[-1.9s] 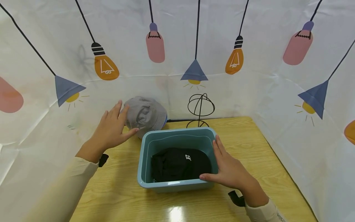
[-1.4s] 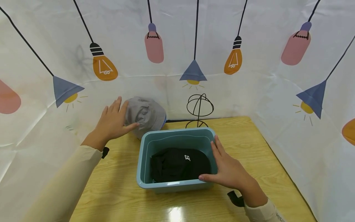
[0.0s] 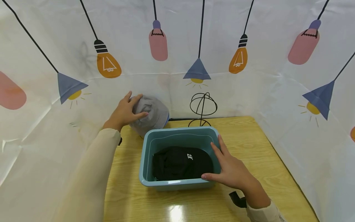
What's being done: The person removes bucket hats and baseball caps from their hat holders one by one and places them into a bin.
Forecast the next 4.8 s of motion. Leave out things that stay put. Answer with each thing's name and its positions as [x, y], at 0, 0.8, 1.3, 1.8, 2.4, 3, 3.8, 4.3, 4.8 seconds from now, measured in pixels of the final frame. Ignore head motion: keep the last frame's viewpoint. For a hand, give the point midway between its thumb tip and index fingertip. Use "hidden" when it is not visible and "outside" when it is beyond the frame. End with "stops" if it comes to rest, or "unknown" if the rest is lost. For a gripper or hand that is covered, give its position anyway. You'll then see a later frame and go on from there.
gray bucket hat: [150, 115] [150, 115] [150, 115] [149, 114] [149, 114] [146, 112] [146, 108] [146, 105] [147, 99]
left hand: [143, 104] [144, 101] [143, 99] [141, 94] [141, 93] [137, 87] [136, 83] [137, 77] [136, 68]

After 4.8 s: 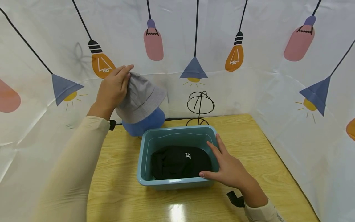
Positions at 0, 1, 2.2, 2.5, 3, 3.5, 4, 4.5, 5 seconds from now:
gray bucket hat: [140, 99] [148, 98] [174, 134] [177, 144] [182, 151] [181, 154] [183, 154] [183, 158] [184, 160]
left hand: [130, 68] [139, 63] [172, 103] [179, 114] [183, 120] [184, 125] [188, 126] [189, 134] [193, 149]

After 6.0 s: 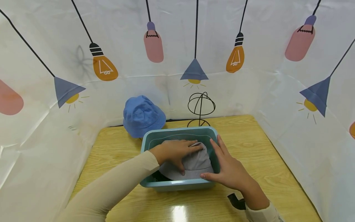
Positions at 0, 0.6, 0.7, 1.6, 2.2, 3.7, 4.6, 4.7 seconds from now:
left hand: [196, 162] [196, 168] [196, 169] [195, 163] [187, 169] [184, 154] [167, 117] [163, 114]

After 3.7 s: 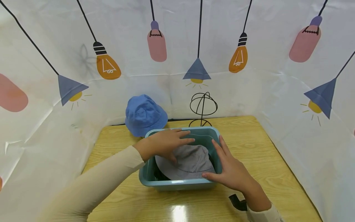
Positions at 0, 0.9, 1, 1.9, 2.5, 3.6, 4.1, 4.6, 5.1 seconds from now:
left hand: [186, 154] [169, 116] [166, 114] [152, 99] [150, 95] [149, 102] [147, 102] [147, 99] [152, 99]

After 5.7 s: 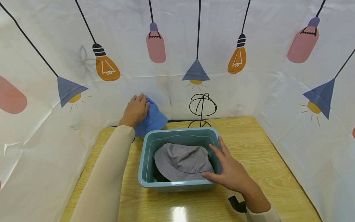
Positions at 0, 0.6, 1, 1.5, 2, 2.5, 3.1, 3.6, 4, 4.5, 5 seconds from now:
blue bucket hat: [149, 118] [149, 117] [148, 113] [146, 105] [145, 97] [150, 96] [167, 109] [173, 120] [178, 128] [187, 135] [186, 150]
left hand: [147, 99] [144, 100] [141, 95] [136, 85] [132, 74] [139, 71] [157, 84] [164, 94] [172, 104] [179, 116] [182, 132]

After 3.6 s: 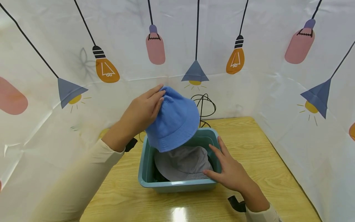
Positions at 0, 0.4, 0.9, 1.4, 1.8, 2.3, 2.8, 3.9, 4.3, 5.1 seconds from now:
blue bucket hat: [172, 120] [178, 129] [186, 135] [186, 150] [184, 152] [185, 156] [186, 160] stops
left hand: [164, 95] [172, 105] [178, 117] [182, 132] [181, 140] [181, 153] [183, 153] [197, 159] [200, 160] [202, 164]
right hand: [208, 159] [208, 158] [209, 157] [210, 156] [210, 155] [212, 155] stops

